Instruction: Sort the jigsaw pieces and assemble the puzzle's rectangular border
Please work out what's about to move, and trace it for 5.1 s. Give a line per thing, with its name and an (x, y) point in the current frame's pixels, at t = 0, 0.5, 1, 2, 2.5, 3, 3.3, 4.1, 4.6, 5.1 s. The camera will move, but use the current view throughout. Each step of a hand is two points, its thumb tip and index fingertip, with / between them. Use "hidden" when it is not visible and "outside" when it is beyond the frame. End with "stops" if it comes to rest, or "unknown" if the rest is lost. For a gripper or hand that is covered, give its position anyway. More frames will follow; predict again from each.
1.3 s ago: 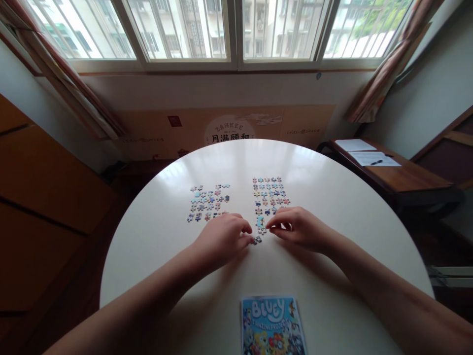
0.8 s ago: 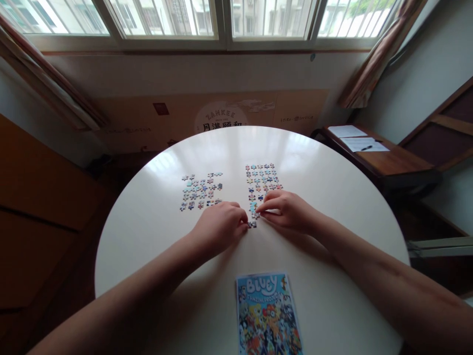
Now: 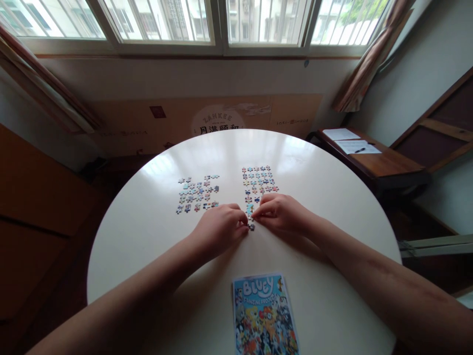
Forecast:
small dark blue jigsaw piece: hidden hidden hidden hidden hidden hidden hidden (185, 202) (203, 195) (240, 235)
left hand: (244, 227)/(247, 229) (248, 223)/(248, 226) (247, 222)/(247, 229) (242, 221)/(247, 226) (175, 198)/(176, 203) (181, 201)/(183, 202) (184, 202)/(185, 201) (184, 203)/(185, 200) (205, 199)/(203, 200) (234, 234)/(244, 235)
right hand: (258, 218)/(253, 221) (258, 219)/(252, 220) (256, 219)/(253, 220) (260, 218)/(258, 220) (261, 207)/(261, 211) (261, 208)/(260, 211) (260, 209)/(259, 213) (260, 210)/(257, 213) (261, 209)/(258, 212) (259, 218)/(255, 220)

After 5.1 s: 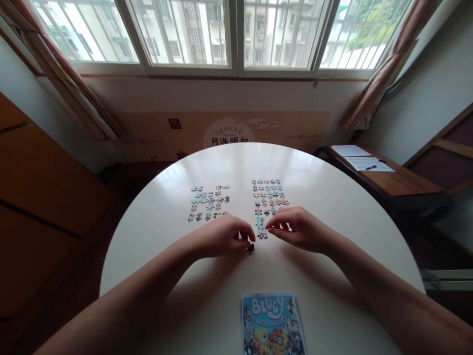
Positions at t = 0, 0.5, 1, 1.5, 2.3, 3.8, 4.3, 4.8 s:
small dark blue jigsaw piece: (251, 248) (252, 249) (256, 250) (262, 244) (268, 238) (265, 244) stops
left hand: (245, 246)/(255, 247) (247, 250)/(249, 247) (249, 250)/(253, 251) (255, 244)/(261, 242) (261, 239)/(267, 238) (254, 230)/(243, 232) (254, 224)/(244, 226) (247, 212)/(237, 218)
right hand: (271, 231)/(267, 233) (273, 233)/(266, 237) (276, 234)/(268, 237) (275, 228)/(268, 229) (272, 230)/(267, 233) (273, 232)/(270, 234) (274, 237)/(284, 238) (273, 237)/(293, 236)

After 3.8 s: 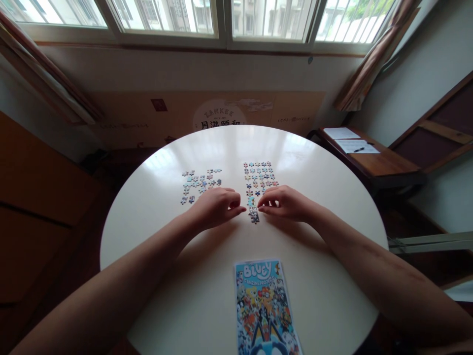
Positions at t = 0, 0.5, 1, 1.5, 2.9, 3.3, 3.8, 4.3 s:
small orange and blue jigsaw piece: (210, 190) (210, 190) (210, 190) (210, 190) (206, 190) (206, 190) (212, 184) (249, 217)
left hand: (243, 210)/(233, 212) (244, 204)/(234, 207) (237, 194)/(228, 200) (170, 158)/(175, 161) (209, 192)/(208, 191) (208, 192)/(207, 191) (213, 185)/(209, 187) (251, 218)/(255, 219)
right hand: (261, 211)/(259, 213) (262, 214)/(271, 215) (261, 215)/(280, 213) (258, 214)/(277, 212) (258, 213)/(275, 213) (258, 213)/(272, 215) (257, 213)/(261, 219) (262, 213)/(259, 215)

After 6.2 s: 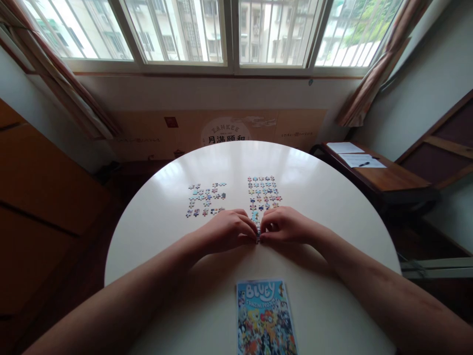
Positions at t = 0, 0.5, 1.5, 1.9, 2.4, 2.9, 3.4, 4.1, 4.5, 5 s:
left hand: (255, 241)/(258, 245) (254, 237)/(255, 240) (234, 196)/(228, 202) (191, 174)/(193, 177) (189, 182)/(195, 179) (184, 184)/(190, 183) (184, 211)/(189, 210) (178, 186)/(183, 185) (181, 185)/(184, 183) (175, 188)/(186, 186)
right hand: (262, 239)/(263, 237) (263, 224)/(274, 229) (273, 219)/(289, 218) (268, 217)/(288, 218) (267, 214)/(288, 216) (267, 213)/(288, 215) stops

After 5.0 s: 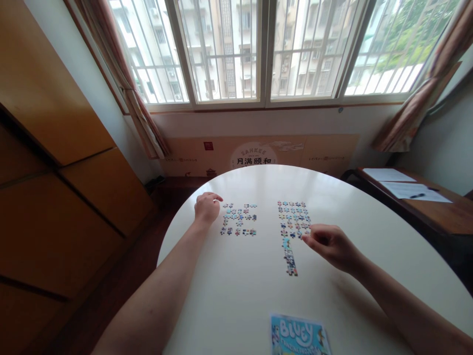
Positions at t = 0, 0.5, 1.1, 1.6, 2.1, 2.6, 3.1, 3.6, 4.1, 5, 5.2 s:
left hand: (215, 203)/(223, 202) (215, 204)/(224, 202) (218, 208)/(222, 209) (225, 219)/(219, 224) (228, 214)/(222, 220) (229, 210)/(227, 214) (232, 207)/(233, 208) (232, 207)/(236, 206) (229, 205)/(234, 203) (223, 201)/(230, 197) (221, 201)/(230, 198)
right hand: (305, 237)/(327, 246) (303, 242)/(328, 252) (304, 244)/(328, 255) (305, 243)/(330, 253) (305, 242)/(331, 253) (304, 241)/(329, 252) (303, 243)/(329, 253) (303, 245)/(329, 255) stops

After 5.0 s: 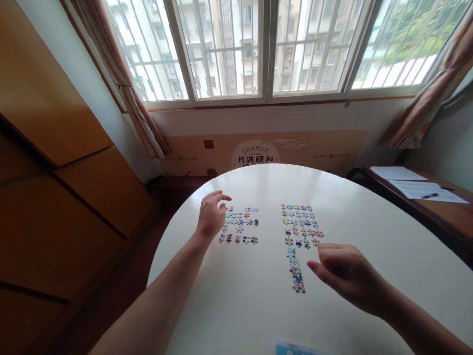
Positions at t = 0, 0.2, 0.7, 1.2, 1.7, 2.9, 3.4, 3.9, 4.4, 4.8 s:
small dark multicolored jigsaw piece: (254, 240) (254, 240) (254, 240) (257, 241) (271, 261) (285, 286) (305, 292) stops
left hand: (222, 205)/(230, 200) (220, 205)/(230, 202) (229, 210)/(237, 210) (254, 245)/(255, 242) (267, 268)/(268, 260) (280, 284)/(283, 286) (304, 292)/(304, 289) (305, 293)/(307, 296) (303, 288)/(297, 294) (300, 290)/(294, 295)
right hand: (313, 263)/(344, 276) (313, 262)/(345, 276) (313, 262)/(346, 276) (312, 259)/(345, 271) (312, 260)/(344, 270) (314, 280)/(317, 277) (313, 282)/(308, 279) stops

